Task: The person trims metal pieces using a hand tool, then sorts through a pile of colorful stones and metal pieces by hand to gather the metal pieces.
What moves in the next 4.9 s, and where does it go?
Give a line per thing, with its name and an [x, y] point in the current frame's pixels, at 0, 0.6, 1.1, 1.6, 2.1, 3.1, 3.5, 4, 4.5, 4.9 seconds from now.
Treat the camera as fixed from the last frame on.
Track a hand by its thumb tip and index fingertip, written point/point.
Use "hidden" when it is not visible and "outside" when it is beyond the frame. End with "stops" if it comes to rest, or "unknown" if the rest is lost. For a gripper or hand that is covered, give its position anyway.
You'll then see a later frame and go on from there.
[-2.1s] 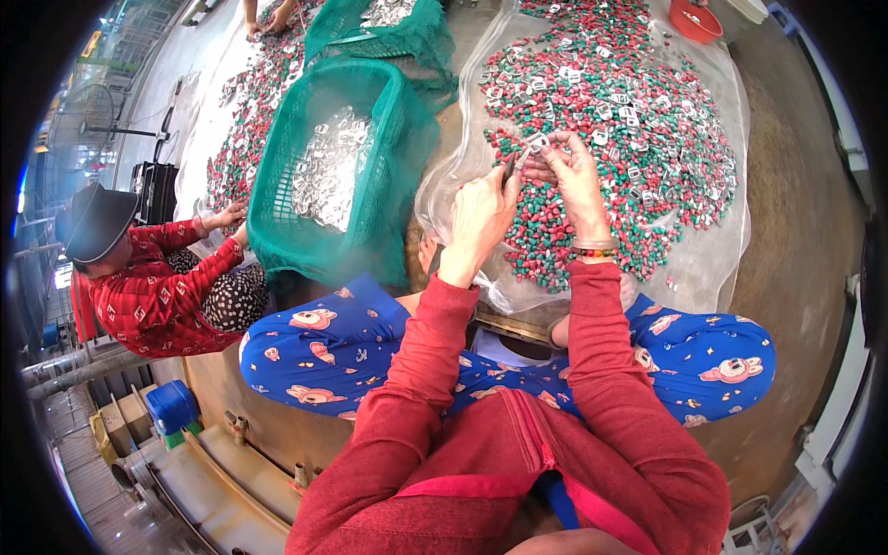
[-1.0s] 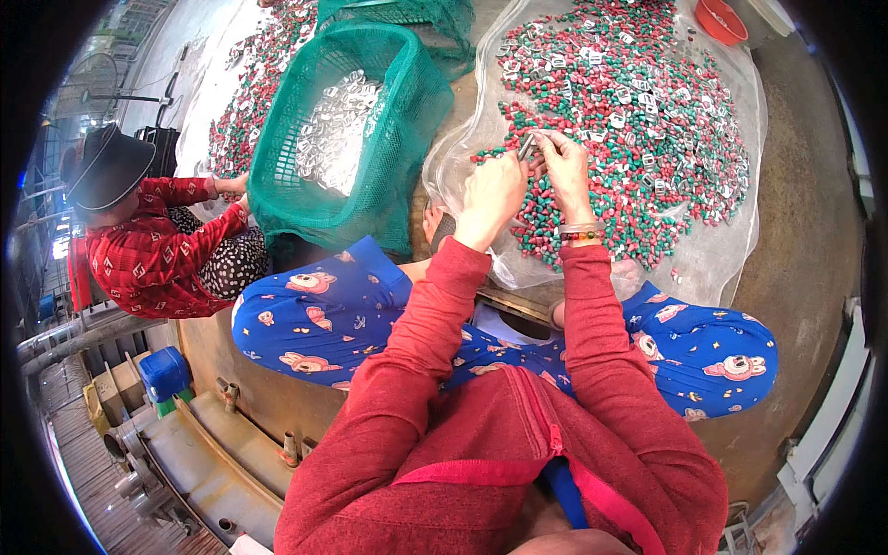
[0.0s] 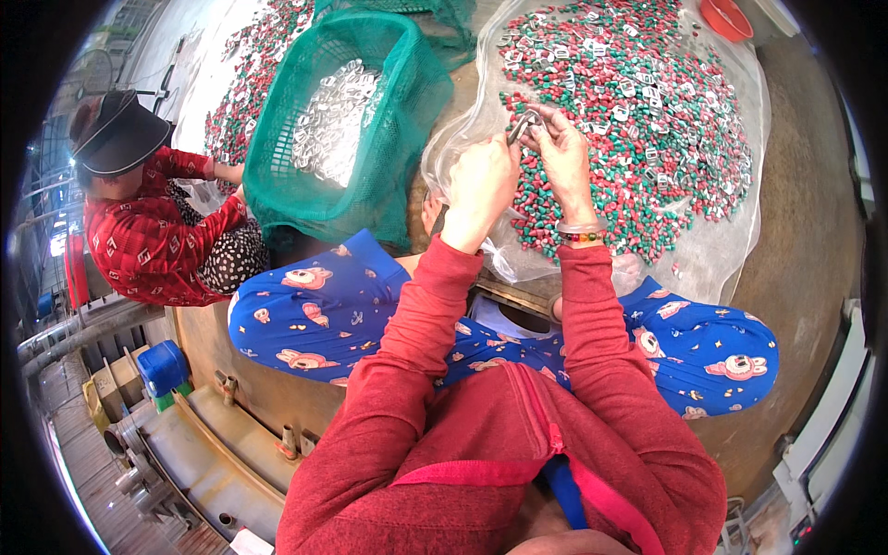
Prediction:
metal pliers: [513, 135] [524, 140] [509, 147] [498, 138] [411, 166] hidden hidden hidden hidden hidden
small silver metal buckle: [533, 118] [562, 139] [532, 135] [549, 143] [554, 141] [572, 120] [566, 120] [555, 120] [556, 116] [557, 113]
left hand: [519, 146]/[503, 152] [527, 152]/[511, 159] [512, 156]/[497, 159] [509, 149]/[500, 152] [418, 173]/[410, 185] [561, 140]/[562, 128] [567, 138]/[561, 118] [548, 129]/[544, 114] [552, 136]/[548, 118] [542, 133]/[536, 118]
right hand: [534, 126]/[528, 107] [570, 133]/[557, 124] [541, 127]/[526, 123] [558, 137]/[544, 136] [554, 135]/[547, 136] [578, 127]/[574, 110] [579, 122]/[569, 114] [561, 118]/[554, 122] [567, 117]/[564, 124] [555, 126]/[550, 132]

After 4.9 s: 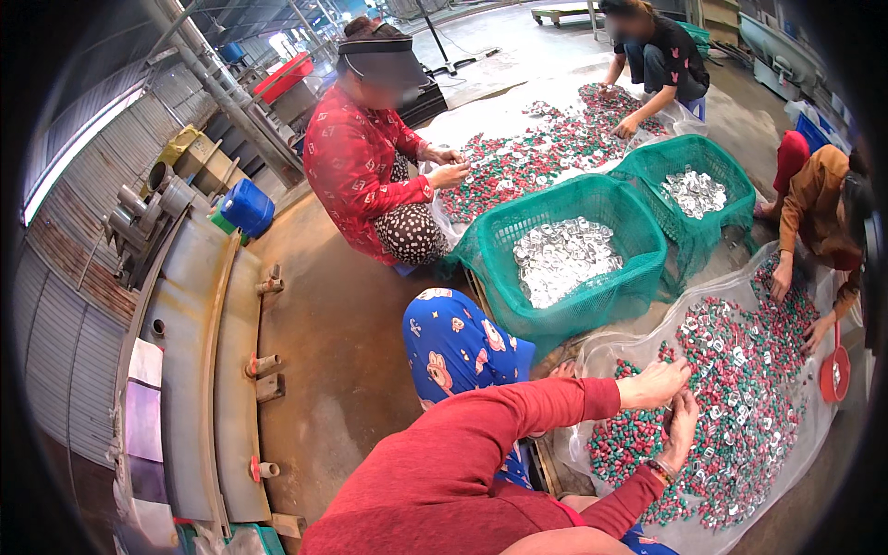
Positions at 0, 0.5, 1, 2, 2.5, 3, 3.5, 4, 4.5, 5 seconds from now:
left hand: [674, 390]/[679, 378] [689, 383]/[683, 384] [690, 372]/[685, 374] [696, 393]/[699, 395] [684, 381]/[689, 383] [691, 388]/[696, 383] [689, 388]/[693, 386] [681, 385]/[685, 383] [674, 390]/[677, 373] [680, 397]/[681, 379]
right hand: [680, 391]/[674, 392] [696, 383]/[694, 381] [693, 384]/[694, 372] [701, 401]/[704, 389] [691, 391]/[691, 380] [699, 393]/[701, 381] [696, 391]/[695, 380] [690, 392]/[691, 380] [681, 395]/[682, 388] [687, 397]/[690, 391]

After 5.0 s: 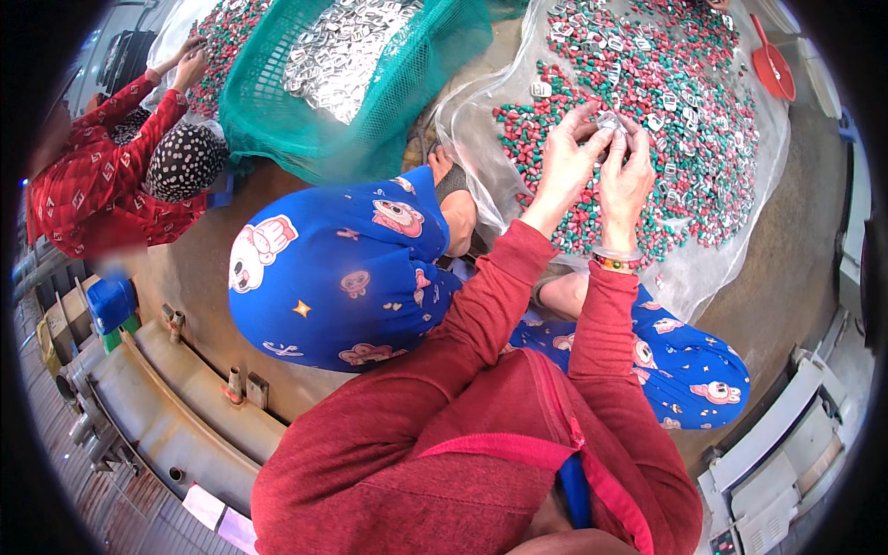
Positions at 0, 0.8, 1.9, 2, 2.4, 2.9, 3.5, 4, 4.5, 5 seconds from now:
small silver metal buckle: [608, 122] [587, 142] [532, 116] [531, 124] [534, 132] [528, 132] [537, 118] [551, 123] [543, 118] [526, 100]
left hand: [610, 132]/[596, 104] [579, 140]/[584, 132] [525, 124]/[530, 104] [522, 126]/[526, 111] [524, 136]/[533, 116] [523, 136]/[522, 123] [534, 121]/[532, 117] [543, 125]/[550, 104] [540, 132]/[545, 121] [519, 111]/[526, 92]
right hand: [622, 131]/[621, 119] [598, 139]/[590, 137] [539, 121]/[534, 107] [536, 127]/[532, 115] [541, 136]/[533, 127] [536, 144]/[531, 131] [548, 128]/[547, 118] [559, 130]/[554, 117] [552, 134]/[552, 113] [535, 118]/[534, 98]

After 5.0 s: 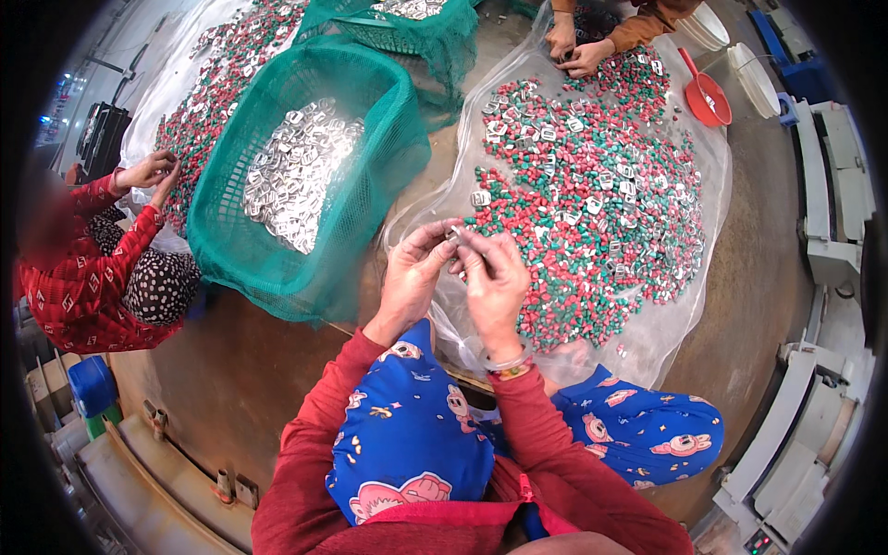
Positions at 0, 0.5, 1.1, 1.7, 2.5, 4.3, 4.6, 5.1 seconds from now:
small silver metal buckle: [454, 233] [436, 235] [426, 240] [461, 232] [448, 238] [482, 239] [480, 240] [475, 243]
left hand: [449, 245]/[454, 223] [434, 242]/[437, 221] [419, 245]/[425, 224] [448, 234]/[456, 226] [442, 242]/[446, 234] [451, 267]/[441, 259] stops
right hand: [464, 250]/[460, 232] [447, 250]/[442, 239] [437, 253]/[431, 240] [473, 236]/[463, 219] [451, 254]/[449, 240] [495, 231]/[477, 225] [490, 234]/[474, 229] [483, 234]/[466, 234]

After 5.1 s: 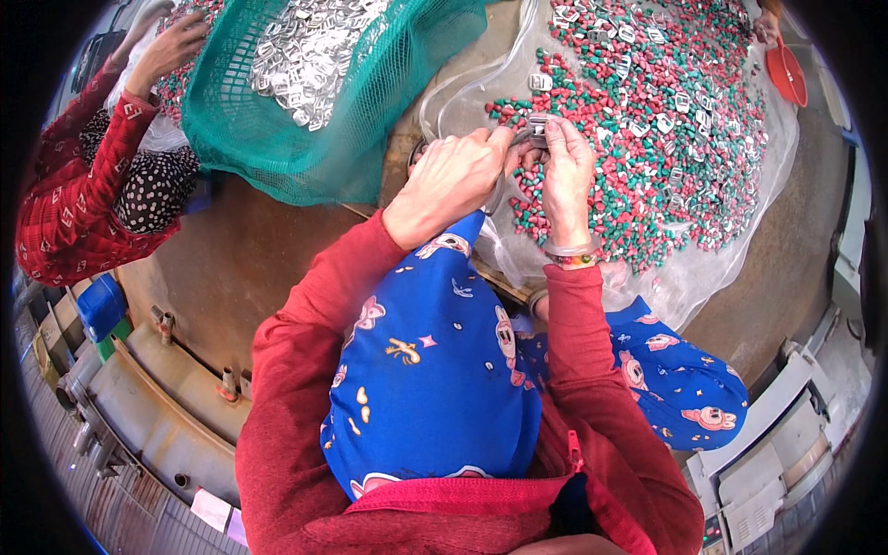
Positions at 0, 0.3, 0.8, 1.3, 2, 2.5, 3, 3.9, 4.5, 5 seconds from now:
metal pliers: [511, 143] [507, 152] [492, 149] [504, 151] [502, 153] [504, 149] [499, 151] [494, 159] [477, 175] [490, 175]
small silver metal buckle: [540, 128] [533, 138] [537, 135] [536, 132] [532, 155] [530, 131] [527, 127] [513, 143] [506, 160] [514, 163]
left hand: [509, 157]/[494, 145] [507, 161]/[498, 151] [502, 155]/[486, 148] [507, 155]/[499, 141] [510, 150]/[503, 141] [507, 156]/[497, 145] [504, 152]/[494, 148] [495, 168]/[486, 159] [491, 179]/[487, 164] [501, 178]/[482, 170]
right hand: [551, 119]/[529, 116] [544, 129]/[528, 128] [552, 134]/[538, 117] [543, 127]/[535, 113] [548, 134]/[532, 134] [548, 119]/[527, 120] [542, 124]/[529, 117] [521, 134]/[506, 138] [515, 132]/[511, 147] [517, 140]/[499, 153]

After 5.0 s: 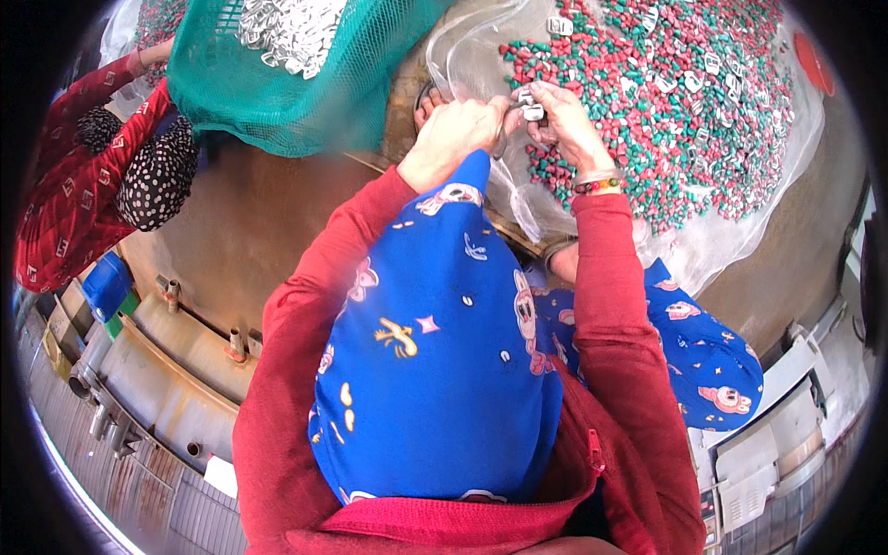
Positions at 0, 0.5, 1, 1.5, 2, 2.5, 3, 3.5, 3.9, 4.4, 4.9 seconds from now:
metal pliers: [504, 118] [468, 118] [446, 82] [467, 76] [475, 54] [473, 51] [476, 62] [471, 56] [475, 56] [480, 61] [415, 59]
small silver metal buckle: [530, 107] [516, 88] [501, 61] [497, 56] [487, 55] [484, 52] [483, 67] [483, 58] [483, 58] [488, 61] [502, 40]
left hand: [516, 121]/[495, 112] [496, 103]/[492, 102] [458, 90]/[443, 82] [472, 82]/[454, 82] [478, 66]/[462, 66] [478, 64]/[463, 63] [472, 73]/[461, 71] [467, 72]/[457, 69] [471, 74]/[458, 72] [471, 75]/[462, 71] [419, 86]/[406, 69]
right hand: [533, 82]/[514, 96] [514, 63]/[510, 83] [511, 65]/[503, 49] [499, 60]/[495, 46] [498, 62]/[492, 46] [497, 58]/[487, 43] [494, 72]/[483, 57] [491, 63]/[493, 53] [490, 65]/[493, 55] [490, 71]/[489, 57] [515, 47]/[508, 36]

